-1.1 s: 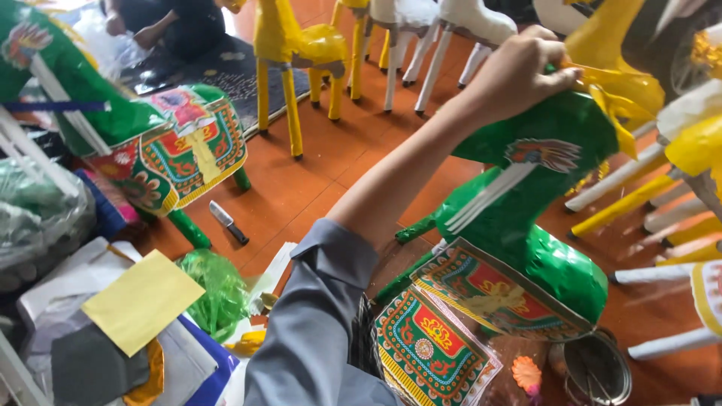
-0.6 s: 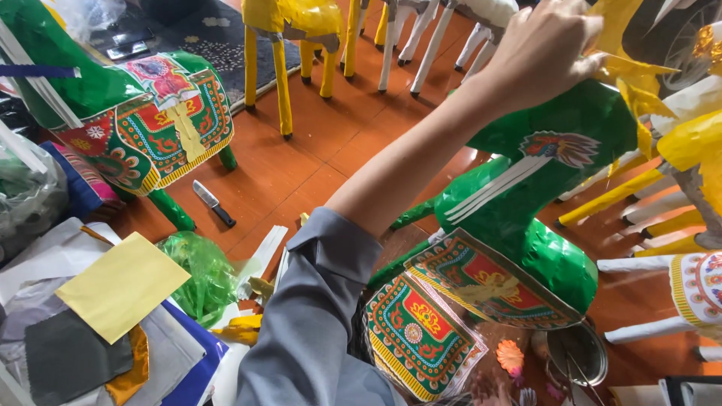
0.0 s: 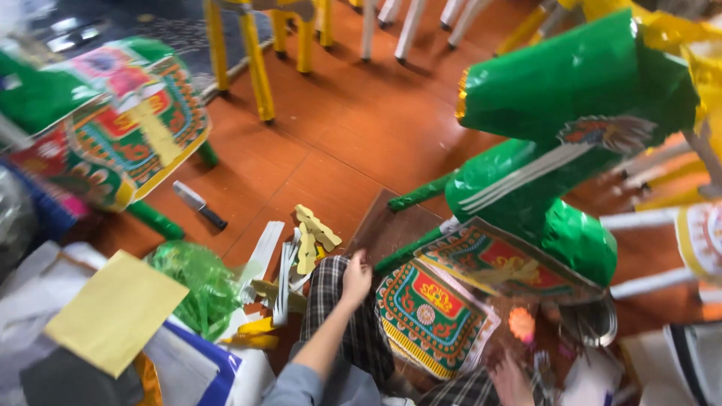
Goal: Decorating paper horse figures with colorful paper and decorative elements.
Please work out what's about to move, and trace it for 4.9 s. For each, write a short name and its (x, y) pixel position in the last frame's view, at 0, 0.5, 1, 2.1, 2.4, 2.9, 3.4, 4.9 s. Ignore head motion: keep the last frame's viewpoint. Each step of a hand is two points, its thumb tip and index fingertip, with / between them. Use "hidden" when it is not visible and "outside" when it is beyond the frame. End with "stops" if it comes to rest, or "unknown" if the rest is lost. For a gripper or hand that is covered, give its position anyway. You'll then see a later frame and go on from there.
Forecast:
green paper horse with yellow mane: (525, 203) (535, 218) (564, 235) (487, 235) (479, 243) (477, 247) (481, 232) (483, 232)
thin glue brush: (586, 347) (586, 347) (586, 347) (586, 347) (586, 347) hidden hidden (676, 299)
left hand: (371, 261)/(368, 243) (396, 276)/(399, 250) (415, 310)/(415, 291) (395, 278)/(386, 267) (394, 280)/(384, 267) (370, 283)/(368, 273) (377, 277)/(377, 271) (394, 280)/(384, 265)
right hand: (504, 349)/(498, 338) (403, 275)/(408, 256) (456, 197)/(476, 200) (525, 287)/(543, 277) (522, 291)/(546, 278) (549, 337)/(557, 332) (571, 358)/(571, 350) (625, 348)/(625, 336)

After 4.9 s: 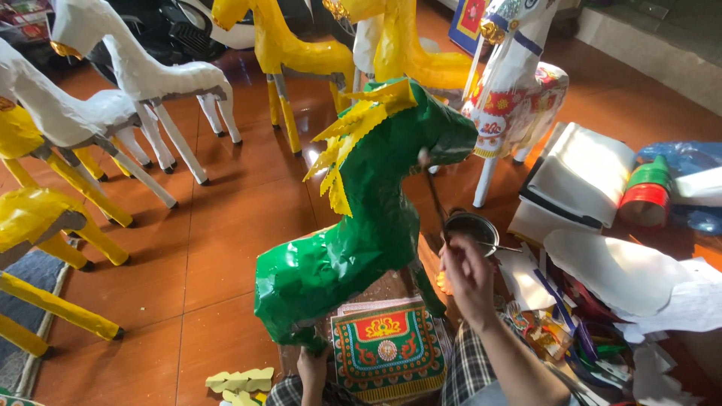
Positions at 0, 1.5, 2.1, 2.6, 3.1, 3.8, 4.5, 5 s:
green paper horse with yellow mane: (361, 242) (384, 231) (377, 225) (375, 229) (371, 234) (361, 242) (357, 249) (348, 258)
thin glue brush: (435, 201) (368, 307) (290, 334) (288, 326) (384, 299) (402, 287) (442, 266) (478, 241)
left hand: (331, 345)/(315, 341) (325, 343)/(305, 329) (321, 344)/(302, 327) (320, 341)/(309, 331) (325, 343)/(309, 330) (325, 342)/(305, 329) (325, 344)/(305, 333) (333, 358)/(310, 347)
right hand: (443, 255)/(437, 248) (387, 341)/(377, 335) (326, 357)/(316, 352) (326, 356)/(313, 352) (399, 329)/(398, 325) (421, 310)/(421, 307) (449, 282)/(450, 279) (487, 263)/(487, 260)

